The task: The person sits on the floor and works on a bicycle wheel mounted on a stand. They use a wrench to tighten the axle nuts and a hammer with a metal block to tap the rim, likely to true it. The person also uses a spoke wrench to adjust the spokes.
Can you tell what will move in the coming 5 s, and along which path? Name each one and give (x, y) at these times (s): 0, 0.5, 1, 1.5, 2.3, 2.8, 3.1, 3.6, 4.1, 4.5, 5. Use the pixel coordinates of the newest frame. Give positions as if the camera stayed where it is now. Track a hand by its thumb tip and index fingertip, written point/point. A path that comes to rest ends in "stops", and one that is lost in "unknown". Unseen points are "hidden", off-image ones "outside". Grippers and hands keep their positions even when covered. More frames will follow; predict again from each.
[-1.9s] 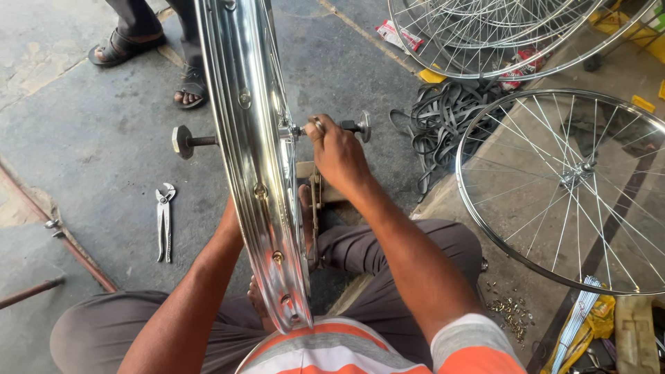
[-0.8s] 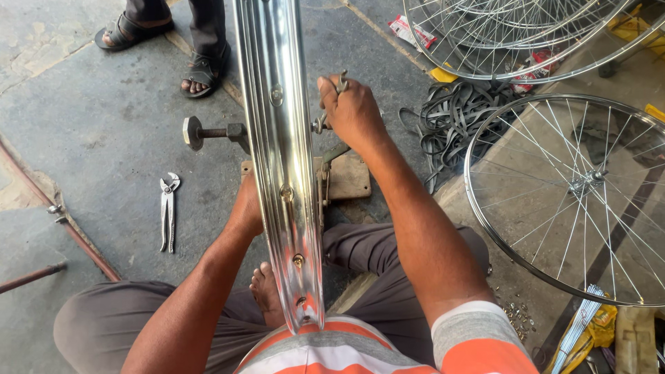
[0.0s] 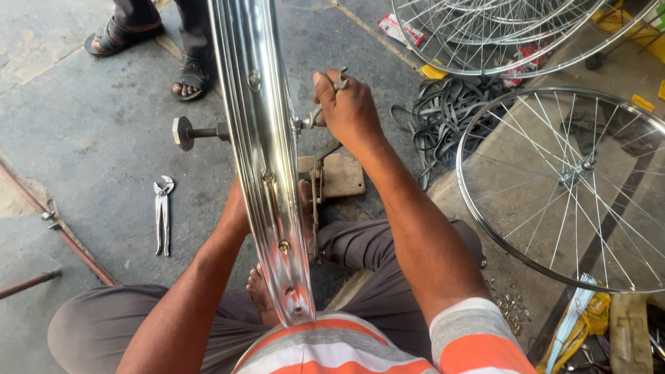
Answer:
chrome spoked bicycle wheel: (263, 137) (263, 137) (263, 137) (263, 137) (280, 131) (287, 127) (292, 126) (295, 127) (299, 108) stops
small open-ended steel wrench: (329, 95) (305, 78) (306, 91) (330, 62) (326, 120) (324, 114) (325, 114) (327, 116) hidden hidden hidden
left hand: (276, 174)/(277, 172) (279, 173)/(281, 177) (282, 177)/(283, 177) (280, 177)/(281, 183) (210, 63)/(194, 27) (261, 222)/(262, 179) (250, 241)/(247, 233) (287, 250)/(290, 232) (256, 194)/(249, 184) (181, 95)/(186, 103) (177, 95)/(179, 92)
right hand: (316, 80)/(317, 96) (295, 71)/(303, 91) (294, 83)/(304, 98) (316, 44)/(324, 73) (311, 117)/(305, 114) (316, 114)/(314, 109) (319, 117)/(316, 107) (316, 110)/(313, 101) (343, 130)/(341, 123) (360, 116)/(358, 105) (368, 101)/(365, 96)

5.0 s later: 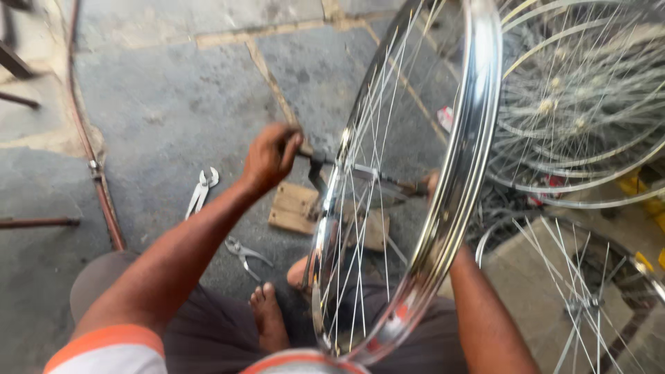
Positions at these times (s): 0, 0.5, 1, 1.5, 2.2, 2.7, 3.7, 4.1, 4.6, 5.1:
chrome spoked bicycle wheel: (393, 177) (393, 177) (393, 177) (393, 177) (390, 184) (413, 204) (400, 188) (408, 179) stops
small open-ended steel wrench: hidden hidden hidden hidden hidden hidden hidden (442, 202) (435, 180) (417, 181)
small slip-joint pliers: (245, 256) (245, 256) (245, 256) (245, 256) (245, 256) (245, 256) (245, 256) (255, 257) (249, 251) (298, 211)
left hand: (299, 134)/(297, 130) (300, 130)/(299, 131) (303, 128)/(298, 133) (343, 168)/(339, 163) (345, 169)/(337, 167) (346, 168)/(337, 166) (341, 176)/(344, 158) (276, 238)/(258, 231) (251, 242)/(231, 234) (305, 215)/(305, 210)
right hand: (435, 189)/(431, 183) (438, 178)/(428, 179) (434, 179)/(428, 176) (447, 188)/(445, 179) (349, 288)/(353, 274) (402, 238)/(406, 220) (420, 211)/(436, 199) (436, 211)/(444, 203) (447, 161)/(432, 178) (411, 170)/(410, 164)

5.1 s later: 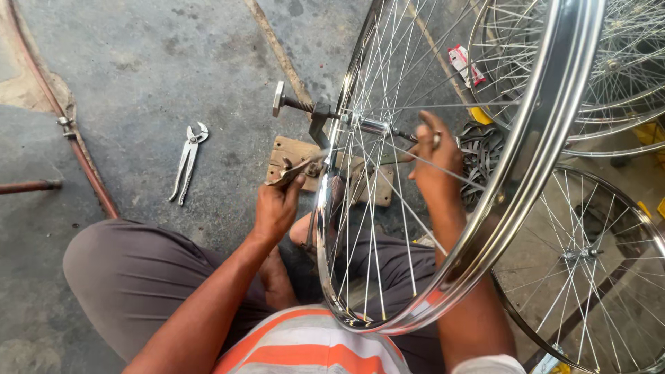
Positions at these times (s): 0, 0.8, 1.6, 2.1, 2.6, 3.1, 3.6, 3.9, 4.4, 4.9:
small open-ended steel wrench: (428, 138) (414, 138) (413, 139) (409, 138) (410, 139) (409, 139) (406, 141) (490, 140) (387, 97) (401, 97)
small slip-joint pliers: (294, 172) (333, 122) (283, 162) (293, 190) (325, 171) (331, 163) (338, 153) (334, 151) hidden hidden
left hand: (302, 176)/(301, 171) (332, 137)/(338, 107) (302, 152)/(304, 158) (297, 218)/(288, 214) (331, 177)/(322, 183) (328, 181)/(322, 164) (333, 166)/(331, 161) (333, 164)/(330, 159) (308, 168)/(317, 176) (308, 169)/(317, 179)
right hand: (422, 126)/(420, 118) (407, 129)/(410, 135) (406, 130)/(411, 136) (403, 131)/(411, 137) (403, 132)/(410, 138) (402, 135)/(409, 140) (399, 138)/(406, 139) (483, 119)/(457, 142) (391, 62)/(386, 99) (397, 83)/(391, 104)

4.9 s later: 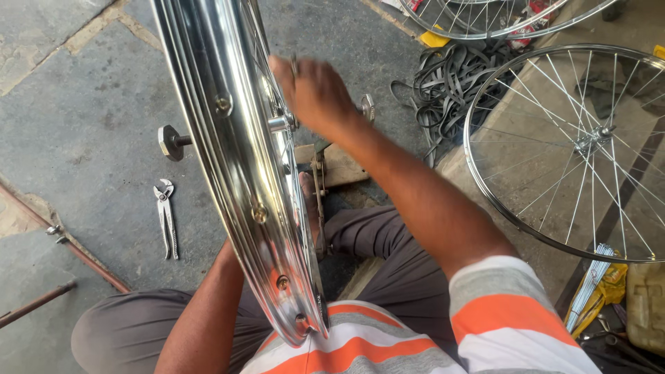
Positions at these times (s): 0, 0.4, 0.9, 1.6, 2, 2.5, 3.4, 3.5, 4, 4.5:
chrome spoked bicycle wheel: (247, 131) (247, 131) (247, 131) (247, 131) (247, 131) (247, 131) (267, 167) (278, 158) (315, 170) (315, 170)
small open-ended steel wrench: (293, 75) (303, 108) (307, 116) hidden hidden (340, 174) stops
small slip-joint pliers: hidden hidden hidden (256, 221) (239, 225) (219, 229) stops
left hand: (259, 180)/(275, 184) (264, 180)/(280, 186) (262, 169)/(273, 175) (265, 229)/(264, 220) (237, 238)/(232, 242) (297, 281)/(300, 266) (247, 154)/(251, 128) (234, 98)/(243, 82) (272, 250)/(270, 224) (281, 241)/(282, 241)
right hand: (273, 67)/(289, 86) (286, 101)/(292, 98) (291, 113)/(298, 114) (353, 165)/(368, 168) (349, 161)/(356, 141) (493, 231)/(495, 219) (322, 134)/(319, 114) (314, 115)/(312, 106) (318, 115)/(322, 116) (335, 190)/(338, 190)

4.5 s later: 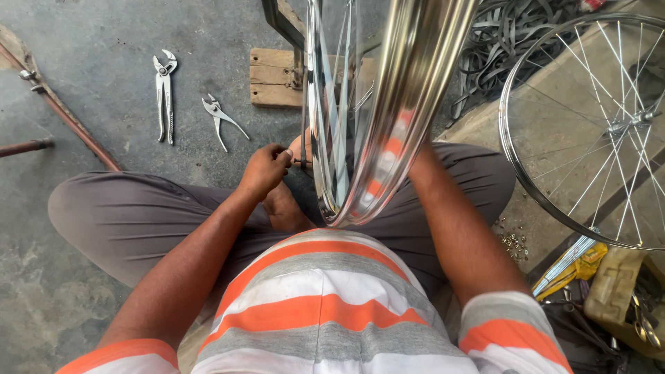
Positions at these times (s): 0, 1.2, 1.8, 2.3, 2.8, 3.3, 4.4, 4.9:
chrome spoked bicycle wheel: (376, 52) (376, 52) (377, 62) (379, 65) (378, 57) (375, 60) (297, 75) (289, 73)
left hand: (290, 151)/(289, 153) (295, 166)/(288, 155) (314, 215)/(315, 199) (316, 215)/(315, 201) (325, 247)/(313, 216) (317, 224)/(317, 206) (326, 220)/(322, 202) (321, 222)/(317, 203)
right hand: (367, 104)/(370, 104) (347, 154)/(347, 151) (348, 154)/(348, 150) (350, 156)/(350, 150) (352, 157)/(350, 150) (350, 152)/(349, 143) (324, 161)/(322, 151) (327, 157)/(326, 149)

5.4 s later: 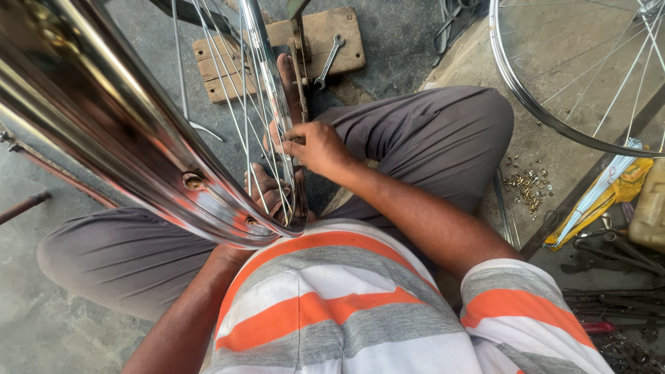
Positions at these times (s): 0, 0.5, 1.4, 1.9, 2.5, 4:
chrome spoked bicycle wheel: (166, 81) (284, 45) (322, 29) (319, 26) (318, 28) (297, 34)
small metal spoke wrench: (285, 142) (285, 136) (285, 124) (284, 125) (284, 130) hidden
right hand: (284, 146)/(287, 141) (291, 148)/(290, 131) (295, 124)/(290, 116) (294, 136)/(281, 131) (284, 143)/(286, 128) (302, 134)/(301, 124)

